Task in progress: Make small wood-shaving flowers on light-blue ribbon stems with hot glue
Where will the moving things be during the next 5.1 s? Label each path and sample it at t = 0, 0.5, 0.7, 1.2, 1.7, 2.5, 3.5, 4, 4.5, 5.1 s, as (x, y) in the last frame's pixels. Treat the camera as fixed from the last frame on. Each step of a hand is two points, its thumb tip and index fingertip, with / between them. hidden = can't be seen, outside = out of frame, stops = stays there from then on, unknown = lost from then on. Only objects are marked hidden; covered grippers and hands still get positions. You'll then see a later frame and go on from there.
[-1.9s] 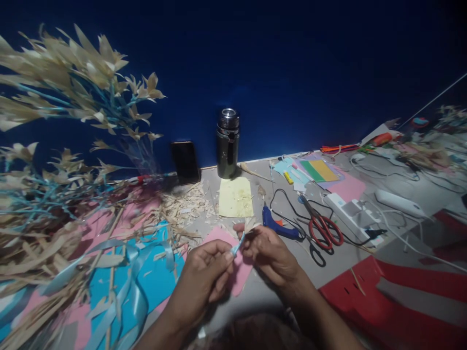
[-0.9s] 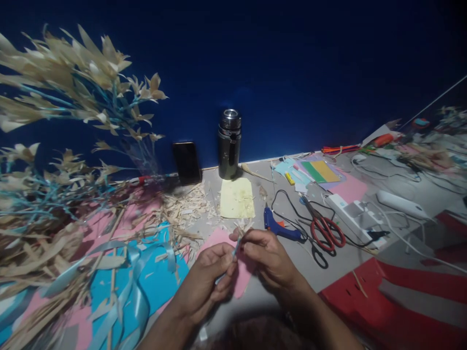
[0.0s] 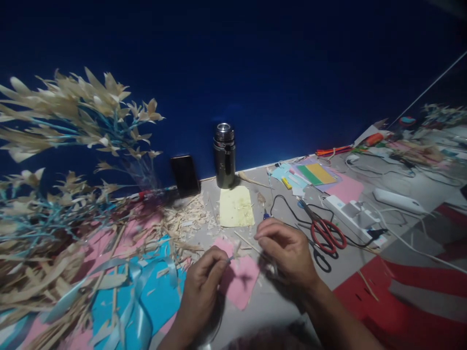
wood-shaving flower on a wire stem wrapped in light-blue ribbon: (231, 258) (223, 257) (234, 257) (234, 255) (227, 239) (232, 219) (230, 220) (231, 222) (233, 223) (240, 230)
blue hot glue gun: (267, 218) (267, 218) (267, 218) (267, 218) (271, 231) (252, 251) (252, 249) (252, 254) (255, 250) (280, 233)
left hand: (226, 259)/(226, 272) (232, 268)/(229, 276) (237, 273)/(233, 282) (230, 262)/(226, 272) (219, 246)/(219, 253) (223, 228)/(226, 234) (224, 229)/(225, 235) (225, 231)/(225, 236) (229, 231)/(227, 236) (241, 237)/(234, 243)
right hand: (255, 242)/(252, 239) (235, 255)/(232, 255) (229, 263)/(231, 272) (238, 244)/(233, 247) (286, 241)/(274, 228) (257, 255)/(249, 256) (255, 255)/(252, 258) (258, 256)/(253, 260) (260, 257)/(256, 260) (292, 241)/(282, 227)

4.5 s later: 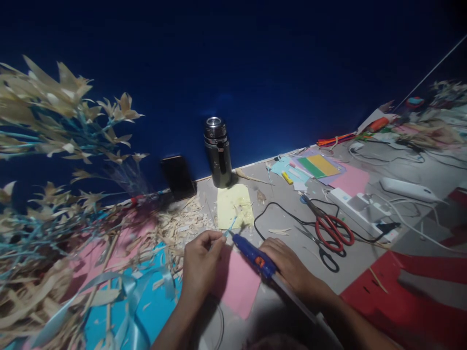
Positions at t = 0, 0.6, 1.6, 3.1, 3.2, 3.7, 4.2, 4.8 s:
wood-shaving flower on a wire stem wrapped in light-blue ribbon: (231, 227) (238, 236) (257, 249) (231, 247) (234, 248) (244, 257) (244, 256) (245, 261)
blue hot glue gun: (256, 257) (283, 233) (286, 236) stops
left hand: (226, 237)/(225, 242) (238, 245)/(231, 250) (246, 260)/(245, 270) (231, 257)/(224, 271) (232, 259)/(226, 273) (240, 272)/(237, 287) (239, 268)/(236, 285) (240, 272)/(236, 289)
right hand: (261, 264)/(257, 266) (296, 242)/(284, 226) (253, 247)/(260, 247) (253, 271)/(255, 279) (252, 268)/(250, 271) (239, 266)/(240, 267) (241, 256)/(249, 261) (241, 261)/(247, 268)

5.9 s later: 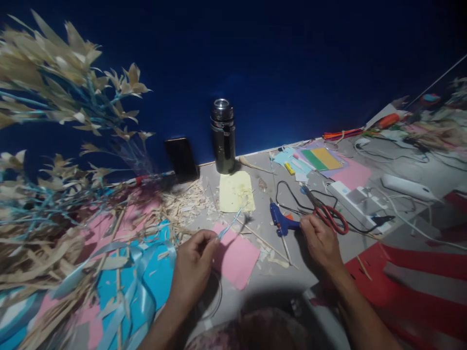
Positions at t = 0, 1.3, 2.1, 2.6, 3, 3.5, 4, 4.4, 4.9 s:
wood-shaving flower on a wire stem wrapped in light-blue ribbon: (228, 227) (225, 214) (226, 217) (226, 217) (227, 217) (228, 216) (228, 217) (227, 217) (226, 220)
blue hot glue gun: (282, 221) (267, 233) (245, 252) (244, 254) (245, 252) (246, 251) (246, 253) (249, 251) (269, 230)
left hand: (219, 239)/(218, 246) (217, 229)/(219, 232) (220, 231)/(220, 234) stops
right hand: (303, 219)/(302, 232) (279, 245)/(269, 228) (257, 264)/(247, 253) (257, 265)/(248, 255) (257, 263)/(250, 256) (259, 256)/(252, 253) (260, 257)/(253, 255) (261, 257)/(256, 255) (282, 239)/(276, 229)

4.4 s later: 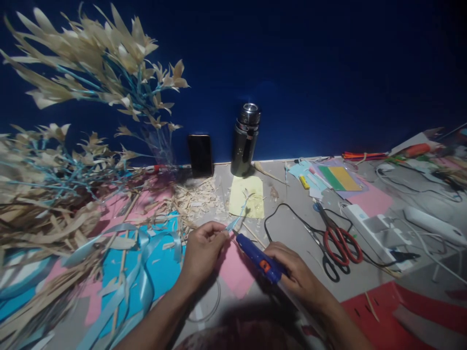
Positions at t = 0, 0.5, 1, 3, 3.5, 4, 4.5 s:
wood-shaving flower on a wire stem wrapped in light-blue ribbon: (238, 219) (237, 222) (251, 236) (269, 238) (269, 239) (256, 233) (263, 235)
blue hot glue gun: (261, 260) (281, 242) (303, 239) stops
left hand: (231, 232)/(226, 235) (233, 232)/(226, 235) (245, 250)/(239, 251) (248, 255)/(247, 265) (252, 255)/(250, 262) (245, 247)/(241, 259) (246, 259)/(247, 269)
right hand: (269, 268)/(262, 265) (290, 253)/(285, 241) (288, 235)/(281, 237) unknown

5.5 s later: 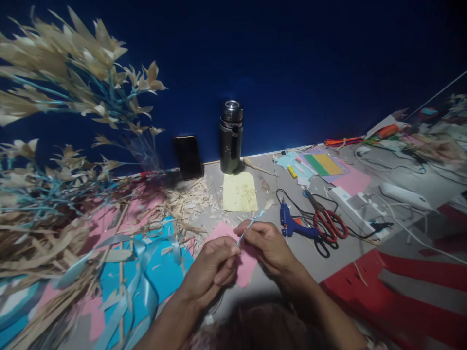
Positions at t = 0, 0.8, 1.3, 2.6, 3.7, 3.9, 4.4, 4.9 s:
wood-shaving flower on a wire stem wrapped in light-blue ribbon: (247, 229) (248, 228) (241, 226) (207, 226) (213, 233) (215, 232) (217, 227) (239, 229)
left hand: (241, 246)/(234, 257) (234, 250)/(240, 263) (231, 243)/(232, 252) (224, 245)/(224, 240) (222, 251)/(219, 257) (223, 249)/(220, 257) (226, 246)/(224, 256) (235, 250)/(234, 262)
right hand: (245, 232)/(238, 234) (241, 230)/(249, 243) (244, 223)/(245, 233) (219, 257)/(226, 262) (218, 266)/(225, 271) (216, 264)/(225, 269) (230, 242)/(231, 252) (233, 231)/(240, 238)

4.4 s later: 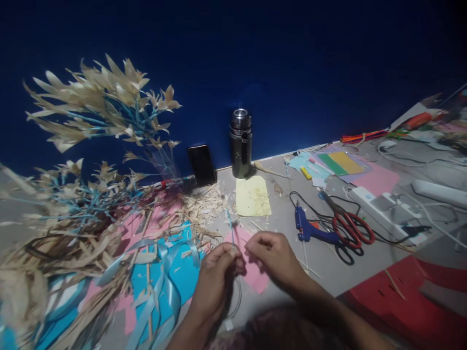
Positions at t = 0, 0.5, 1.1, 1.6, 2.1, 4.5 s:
wood-shaving flower on a wire stem wrapped in light-blue ribbon: (231, 231) (252, 233) (253, 233) (251, 234) (229, 247) (231, 243)
left hand: (241, 250)/(239, 260) (250, 255)/(249, 267) (253, 250)/(255, 259) (252, 251)/(253, 265) (237, 243)/(237, 252) (239, 245)/(239, 258)
right hand: (244, 247)/(246, 256) (247, 236)/(254, 243) (250, 235)/(258, 241) (249, 237)/(255, 245) (261, 242)/(261, 251) (271, 264)/(274, 283)

